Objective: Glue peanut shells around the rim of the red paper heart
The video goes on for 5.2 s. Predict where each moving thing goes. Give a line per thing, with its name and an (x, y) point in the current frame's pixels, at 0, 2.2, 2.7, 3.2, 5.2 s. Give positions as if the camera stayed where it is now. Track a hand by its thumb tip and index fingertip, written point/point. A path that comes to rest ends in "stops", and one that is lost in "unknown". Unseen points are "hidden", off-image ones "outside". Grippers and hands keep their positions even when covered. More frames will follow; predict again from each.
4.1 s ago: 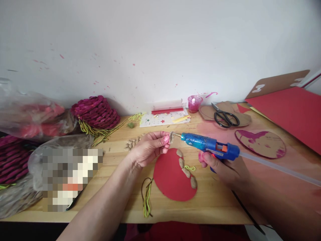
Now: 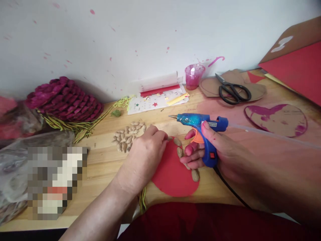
red paper heart: (174, 171) (174, 171) (174, 171) (174, 171) (181, 171)
left hand: (164, 139)/(165, 142) (164, 138)/(167, 139) (163, 137)/(167, 141) (165, 138)/(167, 142) (185, 163)/(173, 139)

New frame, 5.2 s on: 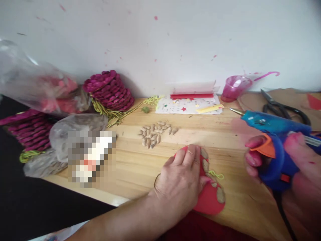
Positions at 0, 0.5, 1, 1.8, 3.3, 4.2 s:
blue hot glue gun: hidden hidden (264, 132) (264, 132) (233, 135) (235, 132)
red paper heart: (202, 184) (201, 184) (200, 183) (202, 182) (192, 176) (186, 181)
left hand: (209, 178)/(199, 149) (209, 177)/(197, 148) (209, 177)/(197, 149) (208, 176)/(196, 155) (176, 186)/(175, 168) (142, 144)/(144, 136)

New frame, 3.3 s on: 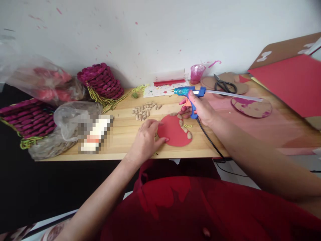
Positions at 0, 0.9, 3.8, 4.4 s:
blue hot glue gun: (191, 94) (191, 91) (195, 90) (195, 87)
left hand: (164, 136)/(161, 124) (136, 114)/(137, 109) (142, 110)/(143, 110) (143, 110)/(144, 112)
right hand: (190, 86)/(182, 103) (192, 87)/(183, 99) (198, 85)/(188, 93) (193, 85)/(187, 97)

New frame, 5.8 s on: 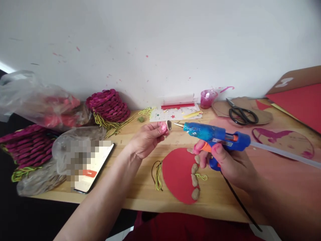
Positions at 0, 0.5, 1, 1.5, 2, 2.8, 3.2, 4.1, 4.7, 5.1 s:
blue hot glue gun: (216, 136) (208, 140) (208, 140) (208, 140) (208, 138) (207, 138) (206, 138) hidden hidden hidden
peanut shell: (169, 125) (169, 131) (170, 132) (170, 133) (170, 133) (170, 133) (169, 132) (166, 127) stops
left hand: (169, 126)/(167, 130) (169, 132)/(167, 133) (169, 132)/(167, 134) (170, 133)/(168, 133) (170, 134)/(169, 133) (170, 133)/(168, 133) (168, 132)/(167, 133) (166, 129)/(165, 130) stops
right hand: (211, 143)/(200, 150) (202, 146)/(201, 156) (200, 147)/(202, 160) (200, 149)/(203, 160) (200, 146)/(201, 157) stops

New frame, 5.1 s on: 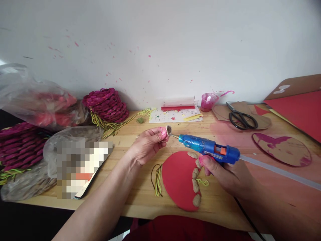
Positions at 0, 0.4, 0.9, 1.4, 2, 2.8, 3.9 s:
blue hot glue gun: hidden (209, 148) (216, 137) (220, 140) (215, 142) stops
peanut shell: (169, 130) (169, 130) (172, 133) (186, 152) stops
left hand: (168, 132)/(166, 134) (169, 132)/(167, 134) (173, 135)/(170, 135) (183, 153)/(187, 155) (182, 152)/(183, 154) stops

